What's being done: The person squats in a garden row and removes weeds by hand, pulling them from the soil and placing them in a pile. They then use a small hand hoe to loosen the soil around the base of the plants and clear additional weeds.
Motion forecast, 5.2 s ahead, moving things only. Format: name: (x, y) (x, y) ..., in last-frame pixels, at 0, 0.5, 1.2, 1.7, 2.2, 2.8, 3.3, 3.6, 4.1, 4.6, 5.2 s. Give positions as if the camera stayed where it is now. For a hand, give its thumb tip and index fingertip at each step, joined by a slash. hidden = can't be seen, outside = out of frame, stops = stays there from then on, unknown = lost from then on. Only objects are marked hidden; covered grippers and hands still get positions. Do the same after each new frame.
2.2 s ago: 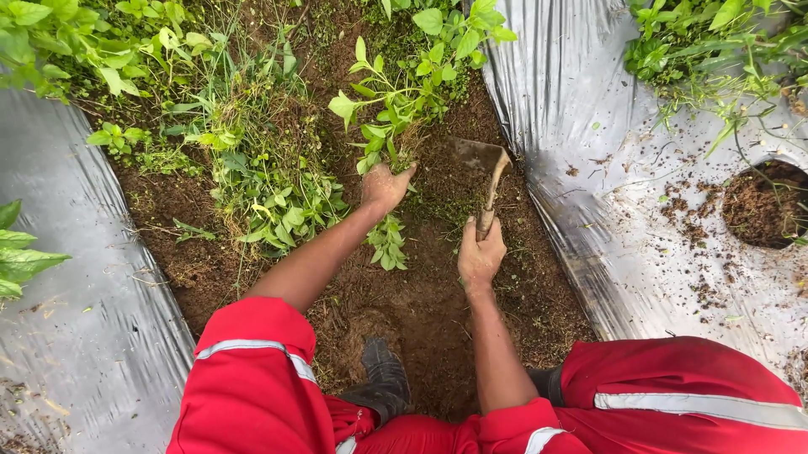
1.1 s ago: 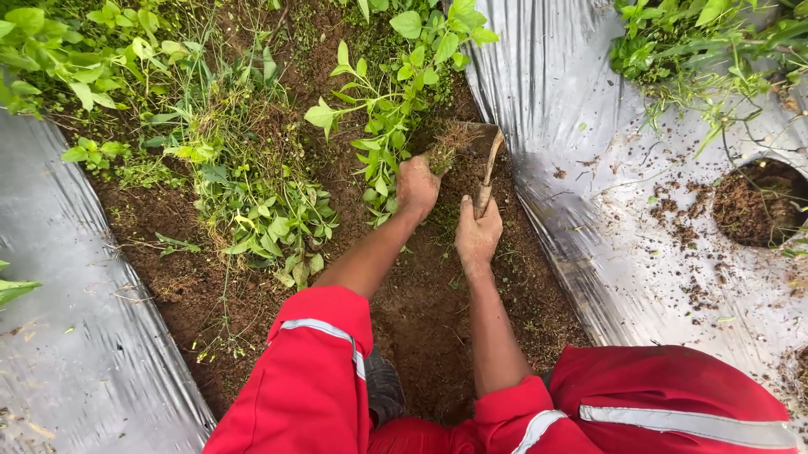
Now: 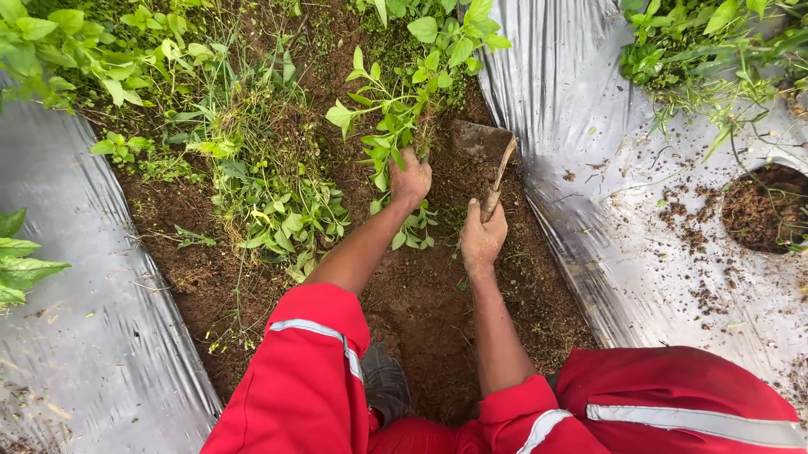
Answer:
small hand hoe with wooden handle: (500, 164) (491, 169) (490, 167) (509, 167) (484, 171) (496, 174) (506, 161) (504, 126) (473, 103) (498, 92) (474, 92)
bunch of leafy weeds with roots: (408, 195) (377, 151) (416, 194) (421, 209) (429, 223) (456, 201) (380, 132) (387, 147) (381, 157) stops
left hand: (426, 160)/(415, 163) (406, 162)/(406, 168) (440, 168)/(425, 176) (436, 159)/(433, 167) (453, 174)/(445, 180) (484, 150)/(473, 161) (411, 127)/(422, 113) (415, 154)/(419, 154) (422, 154)/(427, 153) stops
right hand: (474, 199)/(474, 211) (468, 205)/(469, 219) (471, 204)/(471, 216) (479, 208)/(476, 219) (466, 206)/(469, 216) (468, 211)/(470, 218) (477, 203)/(475, 215) (475, 168)/(475, 182) (461, 147)/(467, 158) (476, 144)/(478, 155) (468, 138)/(472, 147)

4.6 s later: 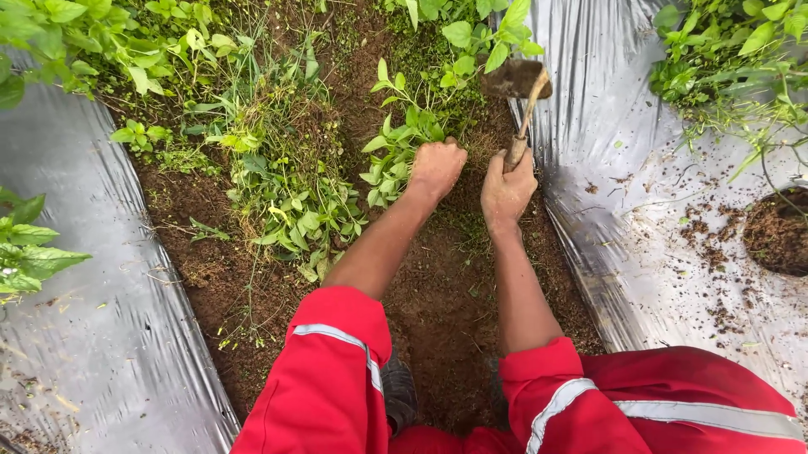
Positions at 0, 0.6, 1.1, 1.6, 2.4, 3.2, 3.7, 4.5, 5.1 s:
small hand hoe with wooden handle: (528, 105) (503, 103) (506, 101) (503, 99) (514, 95) (502, 112) (504, 122) (520, 114) (507, 115)
left hand: (443, 164)/(447, 165) (444, 163)/(448, 167) (443, 163)/(446, 165) (442, 164)/(445, 168) (438, 166)/(442, 169) (435, 172)/(440, 175) (435, 183)/(439, 179) (433, 160)/(451, 133) (431, 150)/(432, 147)

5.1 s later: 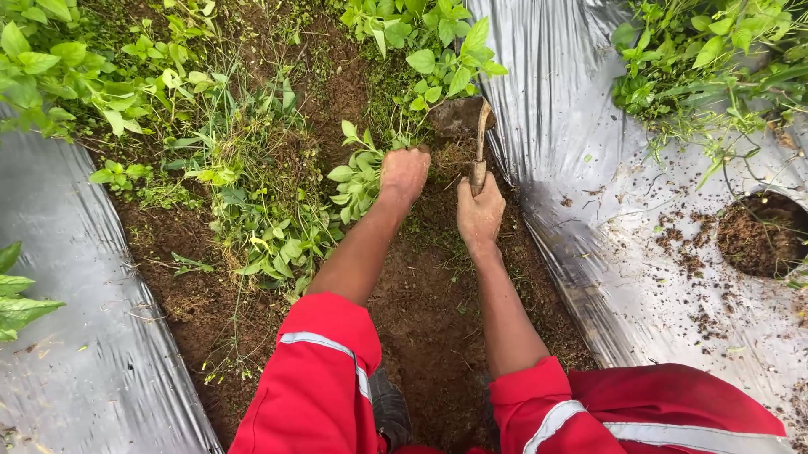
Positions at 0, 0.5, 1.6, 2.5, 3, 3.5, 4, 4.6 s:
small hand hoe with wooden handle: (477, 136) (475, 131) (483, 140) (473, 141) (479, 142) (462, 150) (493, 142) (474, 117)
left hand: (409, 172)/(410, 168) (416, 174)/(421, 171) (415, 198)/(422, 189) (419, 169)/(421, 166) (419, 180)/(420, 173) (409, 189)/(424, 173) (402, 164)/(416, 137) (411, 163)/(416, 158)
right hand: (464, 180)/(469, 194) (464, 179)/(468, 189) (468, 182)/(472, 196) (461, 185)/(468, 199) (459, 184)/(465, 196) (454, 190)/(460, 201) (476, 183)/(478, 195) (457, 165)/(463, 172)

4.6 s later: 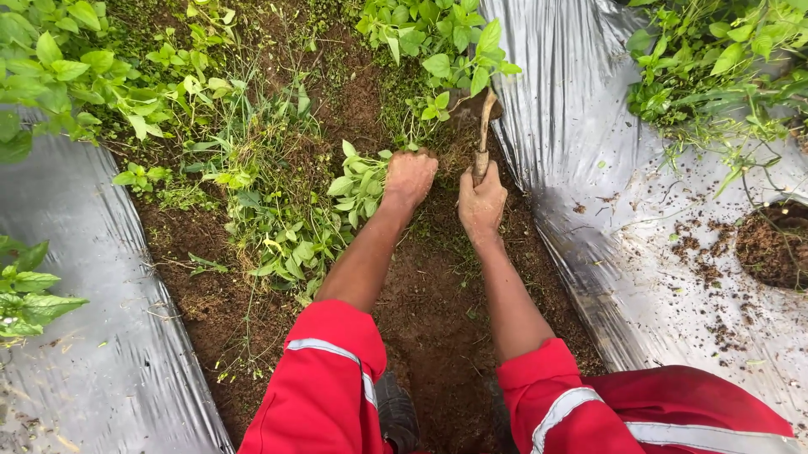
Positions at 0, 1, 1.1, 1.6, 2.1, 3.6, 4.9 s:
small hand hoe with wooden handle: (482, 126) (497, 135) (498, 135) (495, 137) (497, 137) (479, 136) (468, 154)
bunch of leafy weeds with roots: (369, 180) (374, 168) (374, 173) (363, 163) (362, 163) (359, 215) (361, 222)
left hand: (420, 171)/(424, 166) (415, 179)/(439, 166) (412, 170)/(439, 147) (396, 160)/(425, 131) (404, 158)/(427, 142) (412, 193)/(409, 189) (415, 193)/(414, 188)
right hand: (465, 173)/(471, 180) (480, 177)/(482, 191) (480, 177)/(481, 191) (479, 180)/(480, 193) (480, 178)/(482, 191) (462, 184)/(468, 194) (459, 199)/(465, 207)

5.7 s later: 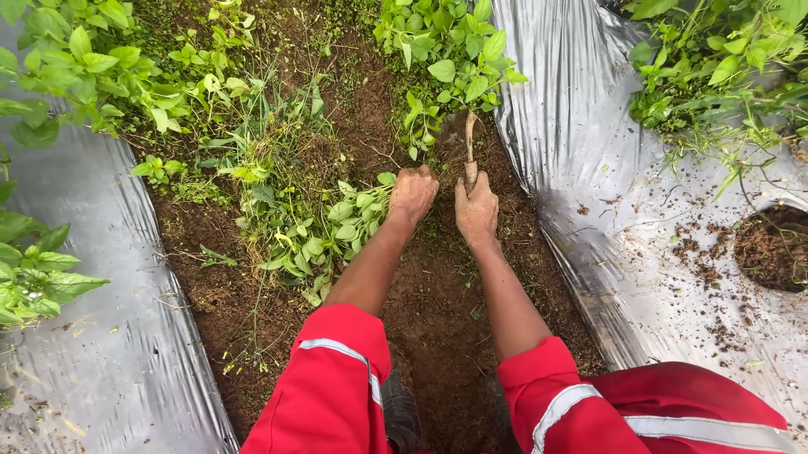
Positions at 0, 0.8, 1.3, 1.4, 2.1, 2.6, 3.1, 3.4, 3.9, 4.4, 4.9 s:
small hand hoe with wooden handle: (467, 139) (474, 135) (469, 137) (471, 139) (478, 149) (477, 131) (472, 128) (470, 127) (460, 127) (446, 136) (471, 125)
right hand: (459, 181)/(465, 189) (461, 174)/(468, 186) (457, 177)/(468, 185) (459, 176)/(469, 186) (465, 184)/(474, 197) (463, 169)/(469, 180) (458, 166)/(466, 176) (453, 160)/(461, 171) (452, 163)/(458, 173) (443, 171)/(451, 181) (457, 164)/(464, 175)

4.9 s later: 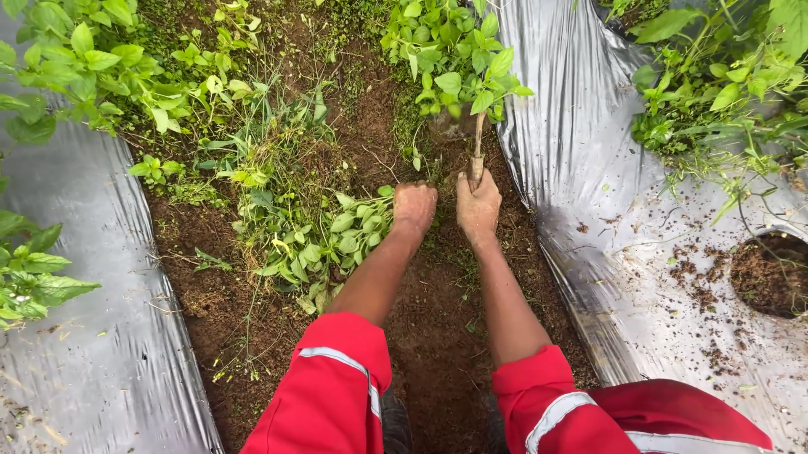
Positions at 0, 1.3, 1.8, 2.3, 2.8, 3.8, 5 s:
small hand hoe with wooden handle: (475, 139) (464, 145) (463, 146) (464, 148) (466, 160) stops
bunch of leafy weeds with roots: (367, 222) (361, 212) (358, 209) (355, 211) (370, 224) (350, 210) (380, 190)
left hand: (420, 205)/(421, 197) (418, 203)/(417, 204) (416, 203)/(415, 205) (414, 204)/(413, 206) (430, 208)/(417, 194) (407, 194)/(408, 187) (401, 161)/(390, 164)
right hand: (459, 176)/(465, 187) (456, 185)/(461, 191) (455, 186)/(460, 194) (454, 189)/(459, 195) (455, 197)/(457, 204) (457, 199)/(460, 210) (457, 190)/(458, 199)

